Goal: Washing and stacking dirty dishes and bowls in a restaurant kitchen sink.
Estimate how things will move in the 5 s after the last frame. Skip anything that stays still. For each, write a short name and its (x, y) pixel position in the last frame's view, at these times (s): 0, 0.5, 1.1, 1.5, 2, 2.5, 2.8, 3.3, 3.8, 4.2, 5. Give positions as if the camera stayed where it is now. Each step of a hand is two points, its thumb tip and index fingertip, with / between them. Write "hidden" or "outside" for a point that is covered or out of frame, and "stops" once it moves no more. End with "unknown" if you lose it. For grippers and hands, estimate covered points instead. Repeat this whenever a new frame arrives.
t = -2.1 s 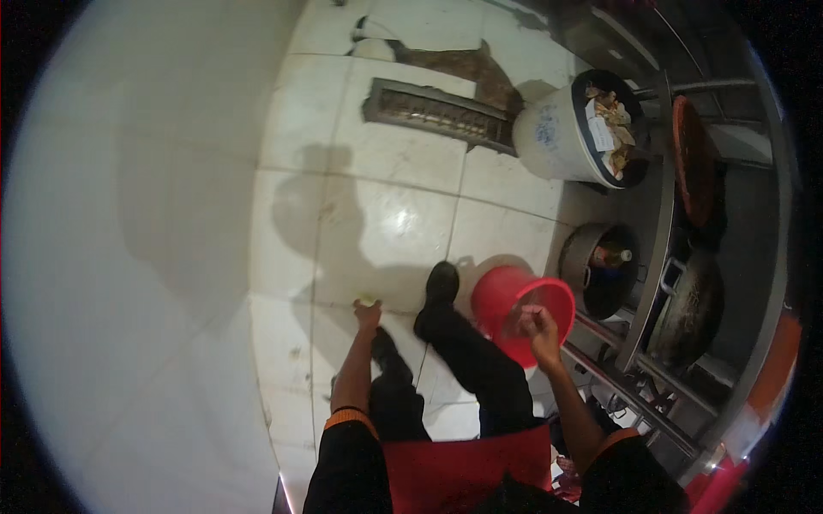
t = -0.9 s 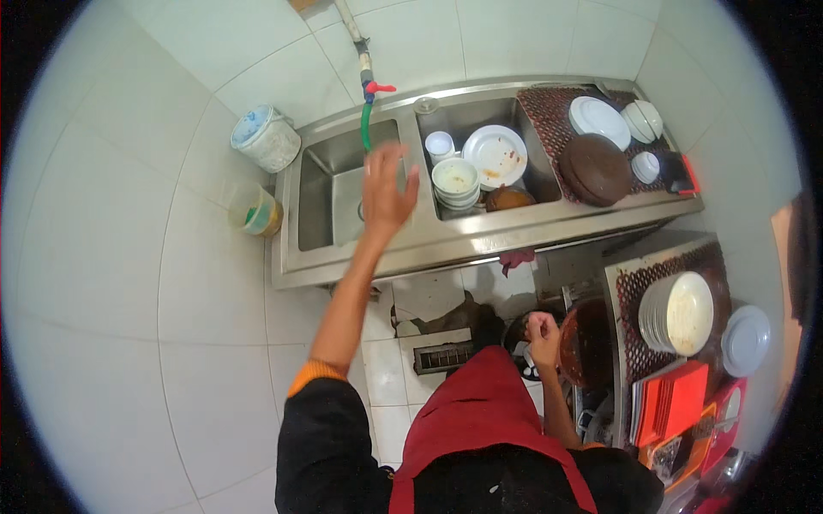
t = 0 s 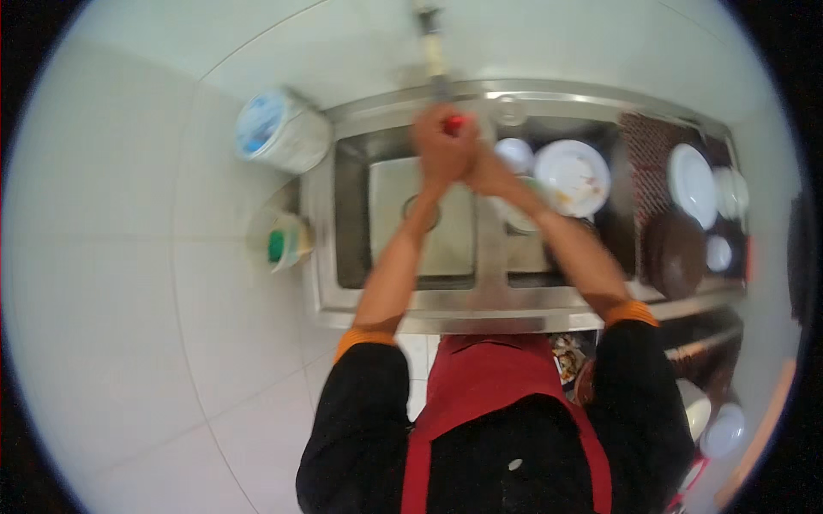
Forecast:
red tap handle: (454, 123) (462, 142) (435, 136) stops
short green hose: (465, 173) (491, 159) (492, 174) stops
translucent plastic soap tub: (280, 240) (280, 240) (280, 240) (280, 240) (282, 232) (416, 257) (561, 237) (579, 193) (576, 203) (582, 195) (585, 199)
green scouring sponge: (275, 245) (275, 245) (275, 245) (297, 232) (284, 235) (407, 253) (556, 240) (558, 186) (580, 202) (590, 191) (589, 196)
left hand: (475, 118)/(461, 125) (482, 145)/(479, 131) (284, 216)/(275, 209) (308, 233)/(297, 224) (271, 257)/(271, 268) (373, 258)/(370, 265) (537, 228)/(529, 237) (551, 190)/(546, 186) (550, 197)/(549, 197) (551, 193)/(552, 189) (554, 198)/(555, 195)
right hand: (450, 168)/(446, 157) (482, 169)/(483, 159) (551, 169)/(544, 168) (561, 181)/(554, 180) (575, 200)/(569, 199) (581, 206)/(575, 207) (615, 212)/(612, 209) (550, 200)/(558, 175) (584, 209)/(587, 197) (600, 202)/(599, 191) (600, 216)/(603, 202)

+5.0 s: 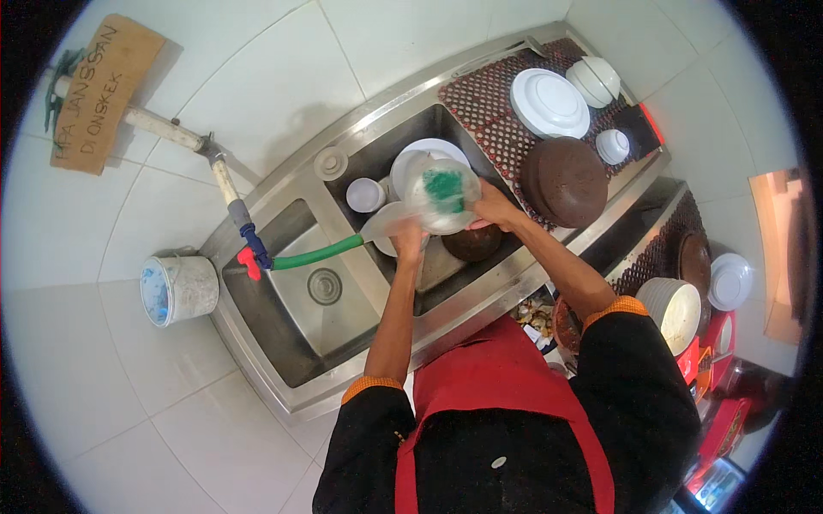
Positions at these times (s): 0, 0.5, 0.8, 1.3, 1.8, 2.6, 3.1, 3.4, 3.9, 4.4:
translucent plastic soap tub: (442, 195) (447, 185) (388, 141) (289, 198) stops
green scouring sponge: (445, 190) (452, 182) (386, 138) (287, 197) stops
white plate: (550, 104) (550, 104) (550, 104) (550, 104) (550, 104) (550, 104) (545, 109) (542, 107) (510, 47) (464, 52)
left hand: (415, 212)/(416, 208) (400, 222)/(407, 219) (341, 240)/(343, 232) (309, 245)/(306, 231) (333, 286)/(333, 279) (433, 177)/(441, 169) (524, 111)/(512, 109) (510, 110)/(501, 110) (466, 55)/(463, 52) (434, 44)/(426, 41)
right hand: (465, 202)/(465, 184) (482, 186)/(465, 164) (429, 140)/(410, 117) (304, 194)/(293, 177) (549, 85)/(560, 85) (443, 183)/(443, 187) (568, 101)/(576, 121) (562, 105)/(570, 117) (565, 73)/(570, 78) (560, 103)/(568, 108)

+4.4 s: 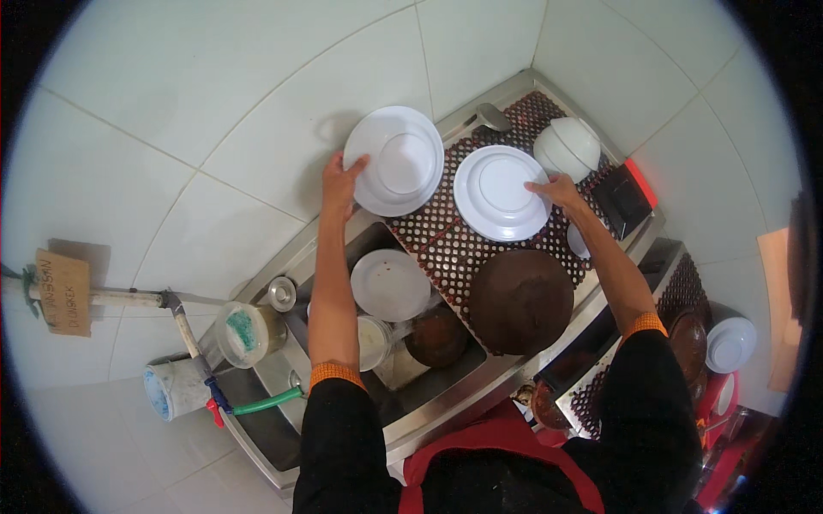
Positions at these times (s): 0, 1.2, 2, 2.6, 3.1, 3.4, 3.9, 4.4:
white plate: (395, 161) (395, 142) stops
white plate: (502, 191) (503, 190) (501, 180) (445, 195) (454, 203) (454, 207) (452, 205) (438, 203)
white plate: hidden hidden hidden (452, 187) (460, 201) (460, 204) (461, 203) (463, 188)
left hand: (362, 156)/(355, 149) (468, 198)/(461, 199) (457, 181)/(461, 204) (463, 175)/(414, 155) (458, 171)/(439, 154) (468, 176)/(448, 156) (465, 192)/(443, 165) (450, 187)/(433, 157)
right hand: (526, 187)/(538, 186) (531, 168)/(538, 179) (535, 149)/(537, 152) (456, 210)/(456, 205) (469, 213)/(454, 187) (466, 228)/(455, 179) (462, 222)/(455, 171) (461, 205)/(475, 168)

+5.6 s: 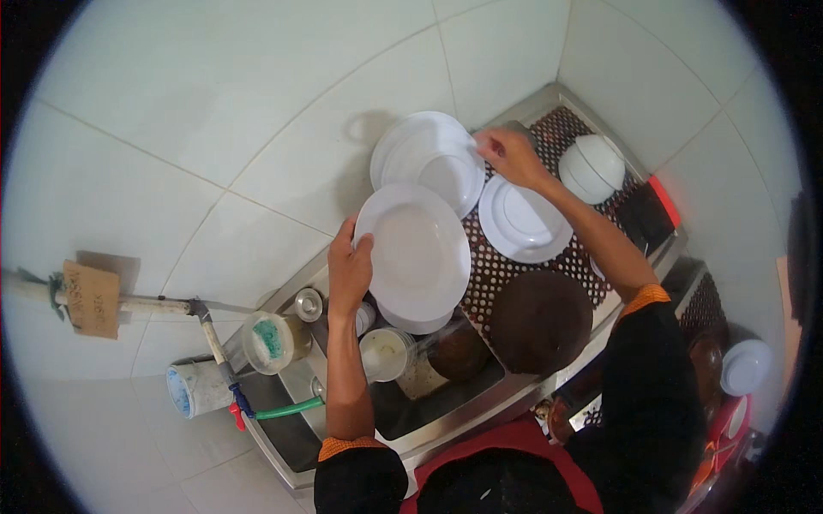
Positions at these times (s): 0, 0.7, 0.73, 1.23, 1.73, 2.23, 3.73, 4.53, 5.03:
white plate: (411, 252) (462, 216) (460, 214) (444, 194) (455, 196) stops
white plate: (526, 216) (526, 216) (526, 216) (526, 216) (526, 216) (532, 211) (567, 187) (574, 194) (415, 278)
white plate: hidden hidden hidden hidden hidden hidden (554, 179) (561, 197) (481, 268)
left hand: (369, 237)/(368, 214) (384, 209)/(400, 211) (384, 208)/(399, 212) (401, 199)/(388, 205) (495, 253)/(481, 241) (509, 239)/(481, 231) (544, 217)/(529, 187) (543, 219)/(536, 184) (400, 300)/(381, 272)
right hand: (479, 152)/(479, 140) (500, 153)/(487, 185) (497, 149)/(485, 179) (461, 142)/(473, 157) (558, 207)/(568, 210) (556, 202)/(563, 216) (545, 182)/(540, 184) (550, 178)/(538, 176) (495, 348)/(451, 317)

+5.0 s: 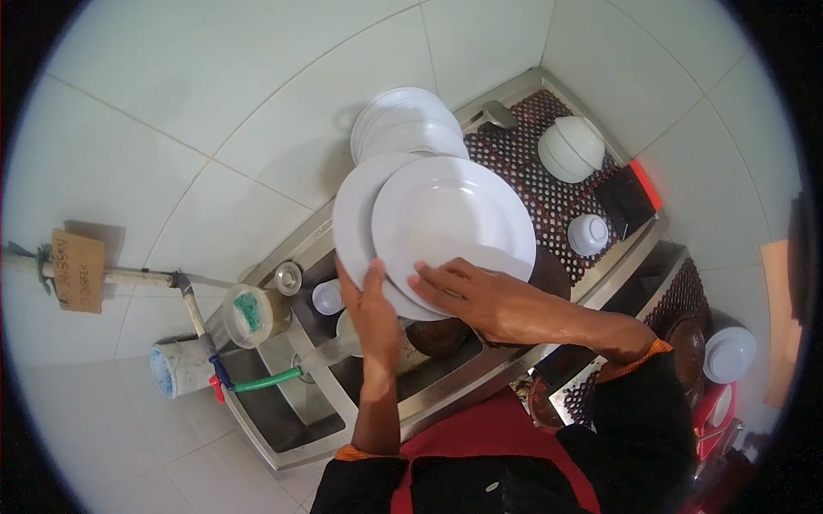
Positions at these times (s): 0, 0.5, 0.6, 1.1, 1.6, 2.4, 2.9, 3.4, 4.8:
white plate: (386, 231) (316, 260) (328, 259) (406, 258) (422, 189) (428, 179) stops
white plate: (454, 231) (443, 174) (441, 167) (456, 129) stops
white patterned ceramic bowl: (576, 144) (576, 144) (576, 144) (576, 144) (576, 144) (576, 144) (574, 142) (579, 125) (542, 199)
left hand: (375, 262)/(356, 236) (278, 294)/(272, 281) (287, 293)/(282, 280) (342, 281)/(360, 269) (399, 216)/(388, 215) (399, 215)/(386, 203) (407, 228)/(387, 218) (446, 262)/(437, 247) (476, 297)/(478, 283)
right hand: (469, 311)/(423, 276) (449, 129)/(445, 129) (444, 125)/(444, 125) (493, 246)/(472, 237) (459, 160)/(460, 155) (461, 153)/(470, 136) (578, 126)/(601, 129) (572, 131)/(595, 116) (489, 131)/(479, 123)

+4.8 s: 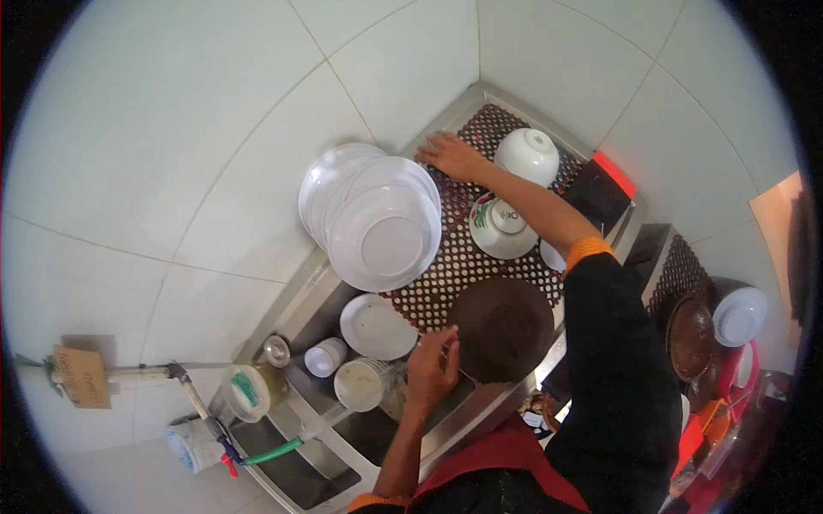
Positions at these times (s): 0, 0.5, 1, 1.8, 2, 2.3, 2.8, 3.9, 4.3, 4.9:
metal spatula: (431, 149) (544, 98) (685, 329) (607, 384) (610, 371) (638, 335) (657, 325) stops
stack of black and red square trays: (602, 190) (602, 190) (602, 190) (602, 190) (602, 190) (602, 190) (602, 190) (464, 118) (438, 131) (423, 137)
left hand: (451, 345)/(450, 332) (428, 386)/(425, 378) (456, 379)/(456, 368) (448, 432)/(453, 425) (452, 430)/(457, 425) (460, 425)/(465, 420) (463, 414)/(467, 409) (431, 399)/(430, 390) (410, 405)/(407, 399) (412, 404)/(407, 394)
right hand: (438, 165)/(426, 159) (511, 111)/(514, 108) (681, 295)/(690, 275) (621, 359)/(633, 351) (624, 349)/(636, 341) (648, 310)/(658, 308) (626, 257)/(648, 251) (485, 110)/(462, 98) (450, 116)/(432, 114) (429, 126)/(404, 115)

